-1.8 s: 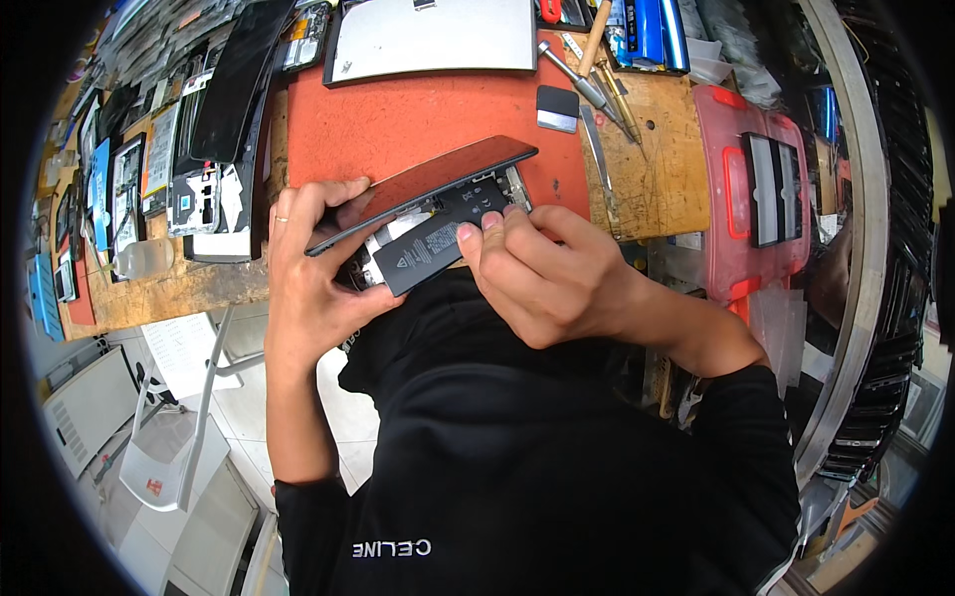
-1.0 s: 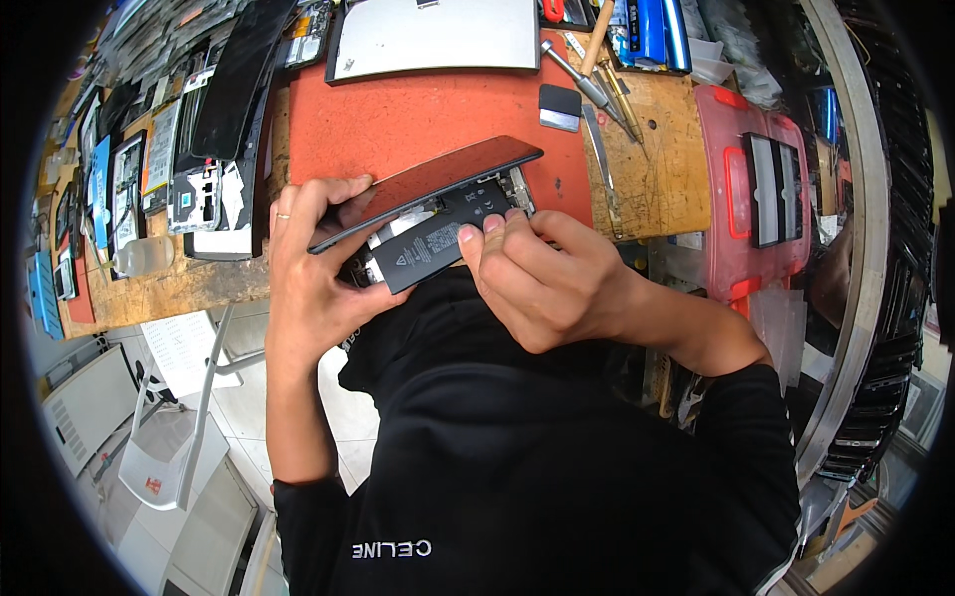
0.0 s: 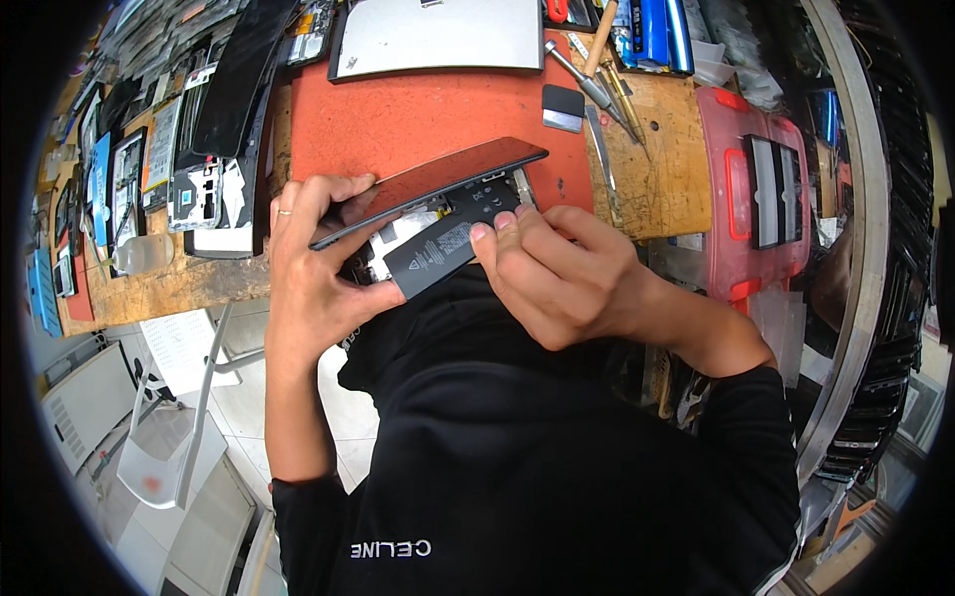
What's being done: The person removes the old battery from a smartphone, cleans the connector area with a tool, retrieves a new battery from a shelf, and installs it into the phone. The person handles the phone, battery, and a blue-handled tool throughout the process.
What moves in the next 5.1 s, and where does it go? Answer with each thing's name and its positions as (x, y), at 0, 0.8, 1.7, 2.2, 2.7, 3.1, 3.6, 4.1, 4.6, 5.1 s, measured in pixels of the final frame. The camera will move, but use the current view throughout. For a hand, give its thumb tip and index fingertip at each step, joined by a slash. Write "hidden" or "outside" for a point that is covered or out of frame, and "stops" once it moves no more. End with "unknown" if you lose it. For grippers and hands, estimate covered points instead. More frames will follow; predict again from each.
black smartphone: (428, 206) (430, 201) (425, 165) (428, 167) (438, 189) (445, 204) (449, 215) (458, 219) (463, 225) (457, 227)
black L-shaped phone battery: (446, 241) (447, 237) (471, 183) (481, 179) (475, 205) (482, 217) (506, 223) (549, 223) (555, 247) (554, 255)
left hand: (397, 292)/(379, 210) (392, 282)/(391, 202) (408, 259)/(388, 170) (412, 261)/(378, 174) (417, 278)/(395, 197) (425, 289)/(402, 216) (426, 292)/(403, 229) (431, 297)/(394, 245) (437, 290)/(394, 262) (427, 299)/(380, 251)
right hand: (503, 245)/(497, 228) (514, 233)/(502, 214) (534, 190)/(517, 176) (541, 187)/(526, 173) (540, 203)/(522, 187) (542, 211)/(526, 193) (546, 212)/(535, 191) (573, 211)/(554, 186) (585, 232)/(561, 206) (581, 237)/(560, 212)

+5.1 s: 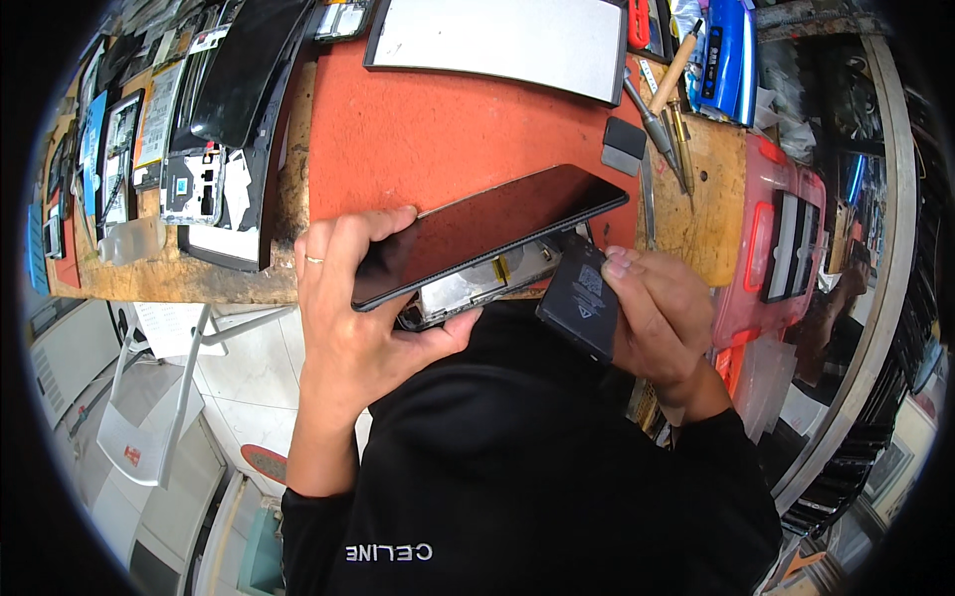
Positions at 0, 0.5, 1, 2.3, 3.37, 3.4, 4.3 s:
black smartphone: (485, 247) (487, 241) (484, 240) (481, 257) (460, 238) (459, 238) (452, 234)
black L-shaped phone battery: (585, 298) (646, 283) (725, 260) (645, 184) stops
blue-handled rotary tool: (724, 54) (724, 54) (724, 54) (727, 59) (788, 262) (767, 302) (593, 375)
left hand: (442, 318)/(399, 264) (443, 311)/(406, 259) (440, 309)/(410, 257) (441, 310)/(393, 221) (426, 295)/(388, 258) (426, 295)/(389, 258) (424, 302)/(374, 261)
right hand: (612, 280)/(604, 263) (640, 285)/(653, 264) (696, 272)/(722, 254) (727, 21)/(755, 21) (802, 213)/(761, 140) (789, 281)/(742, 178) (593, 349)/(533, 310)

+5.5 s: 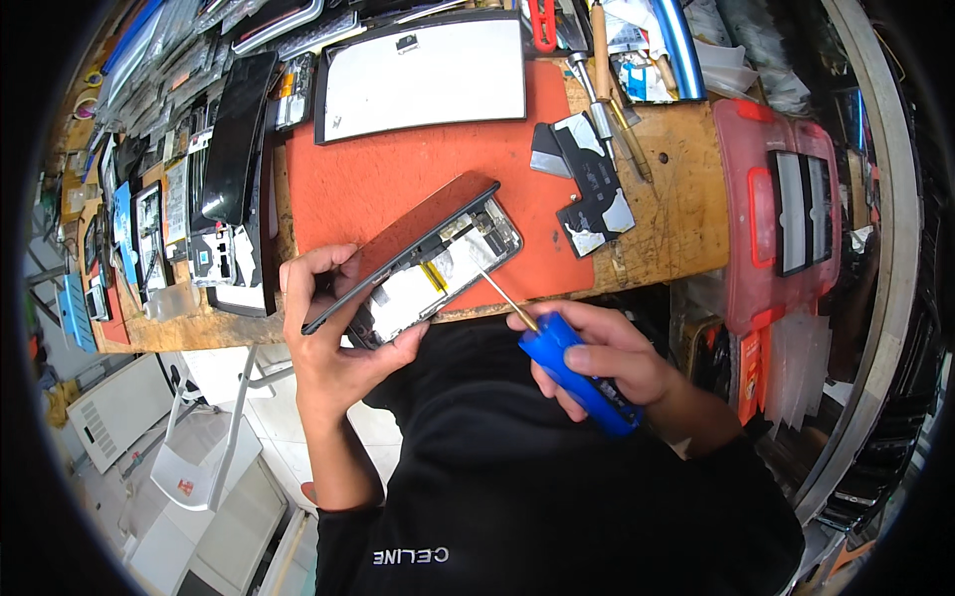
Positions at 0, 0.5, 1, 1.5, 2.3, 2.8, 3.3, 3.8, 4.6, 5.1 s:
black smartphone: (418, 265) (383, 203) stops
black L-shaped phone battery: (591, 182) (591, 182) (591, 182) (591, 182) (604, 205) (555, 212) (521, 246) (522, 216) (511, 248) (508, 249)
blue-handled rotary tool: (577, 372) (622, 381) (600, 464) (635, 167) (664, 232) (634, 239) (594, 272) (598, 258) (596, 387) (574, 385)
left hand: (410, 324)/(372, 280) (417, 369)/(386, 303) (411, 495)/(407, 492) (415, 363)/(402, 314) (468, 259)/(440, 205) (493, 276)/(490, 271) (491, 290)/(485, 284) (468, 281)/(468, 252) (452, 274)/(456, 245) (448, 272)/(450, 248)
right hand: (567, 355)/(512, 319) (623, 417)/(555, 340) (628, 484)/(565, 446) (609, 189)/(636, 142) (610, 221)/(631, 168) (558, 249)/(592, 178) (523, 285)/(555, 230) (528, 260)/(564, 208) (582, 391)/(533, 323) (564, 377)/(509, 340)

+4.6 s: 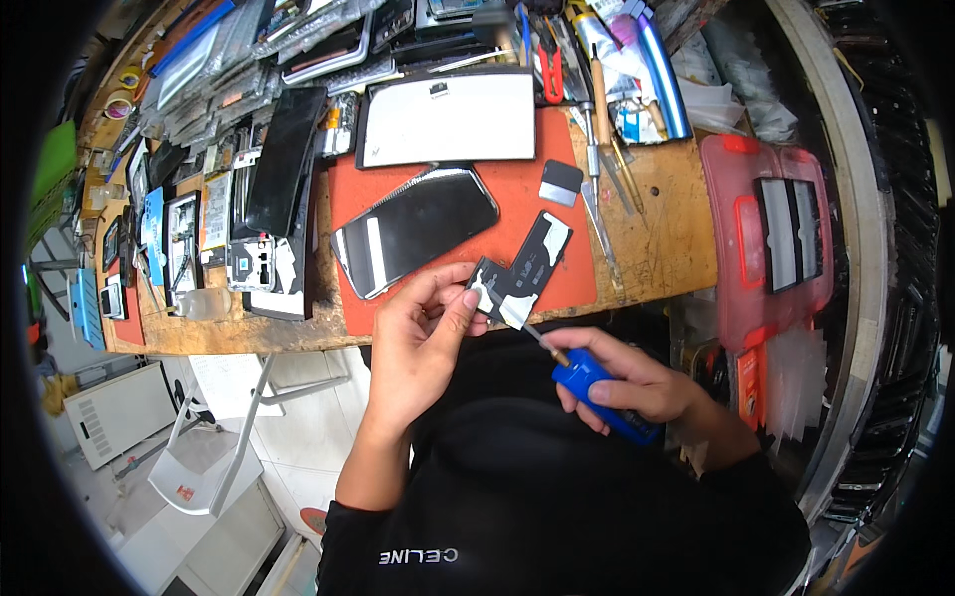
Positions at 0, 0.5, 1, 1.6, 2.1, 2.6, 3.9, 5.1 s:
black L-shaped phone battery: (524, 271) (521, 273) (517, 276) (522, 277) (518, 279) (520, 279) (504, 263) (523, 267)
blue-handled rotary tool: (600, 393) (580, 395) (596, 390) (576, 396) (572, 397) (571, 391) (586, 395) (592, 402)
left hand: (473, 294)/(476, 269) (469, 291)/(470, 272) (460, 291)/(463, 280) (466, 297)/(464, 285) (460, 295)/(461, 285) (459, 300)/(462, 289) (451, 287)/(448, 284) (477, 300)/(470, 285)
right hand: (588, 396)/(543, 340) (571, 386)/(520, 357) (594, 391)/(541, 346) (585, 402)/(534, 358) (568, 397)/(518, 366) (562, 389)/(515, 360) (580, 393)/(532, 365) (594, 403)/(542, 371)

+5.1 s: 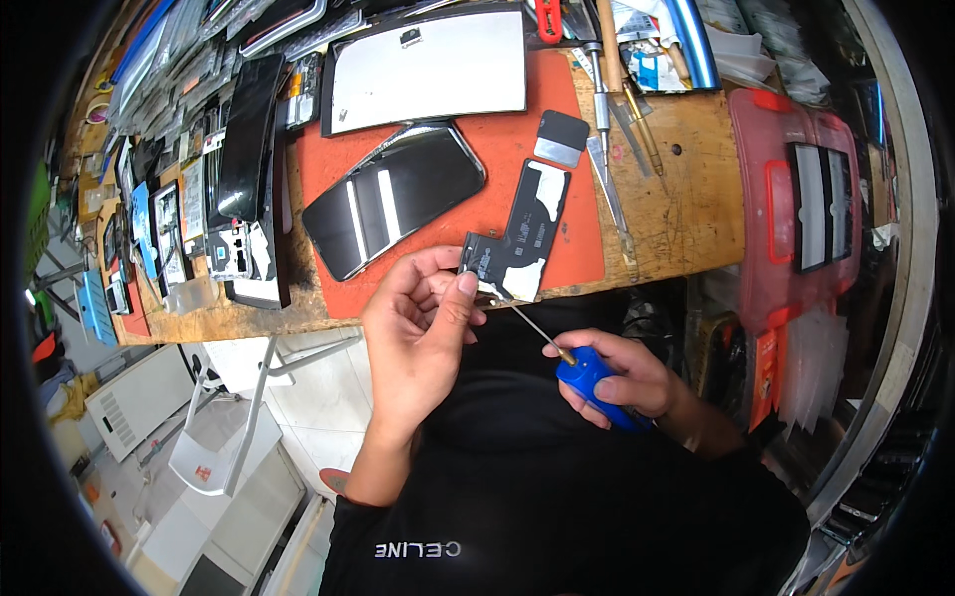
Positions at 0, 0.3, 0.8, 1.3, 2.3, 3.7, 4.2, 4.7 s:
black L-shaped phone battery: (521, 235) (519, 233) (511, 230) (511, 230) (512, 265) stops
blue-handled rotary tool: (597, 386) (641, 383) (592, 387) (738, 394) (630, 382) (644, 380) (640, 372) (614, 361)
left hand: (468, 274)/(462, 255) (467, 271)/(461, 254) (468, 325)/(458, 303) (444, 516)/(392, 510) (518, 304)/(508, 294) stops
right hand: (598, 389)/(545, 347) (658, 394)/(593, 339) (592, 433)/(533, 352) (693, 435)/(634, 364) (623, 380)/(577, 338) (638, 380)/(590, 336) (633, 375)/(593, 325) (605, 358)/(567, 310)

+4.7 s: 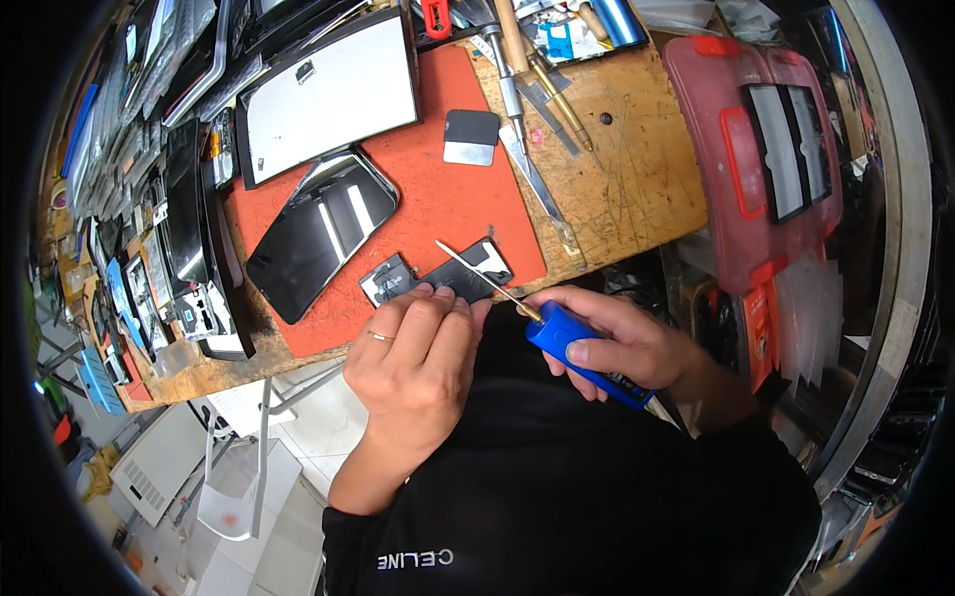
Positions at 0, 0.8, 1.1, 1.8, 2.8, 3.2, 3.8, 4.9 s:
blue-handled rotary tool: (582, 353) (631, 350) (610, 347) (633, 345) (634, 338) (604, 367) (584, 495) (580, 266)
left hand: (471, 308)/(456, 307) (468, 309)/(458, 307) (465, 313)/(452, 312) (472, 319)/(454, 318) (469, 323)/(454, 324) (497, 375)/(474, 359) (437, 505)/(431, 513) (423, 370)/(414, 353)
right hand: (569, 353)/(526, 307) (618, 357)/(572, 307) (597, 350)/(556, 299) (622, 349)/(575, 306) (626, 343)/(582, 298) (610, 406)/(555, 343) (622, 503)/(536, 467) (586, 307)/(532, 241)

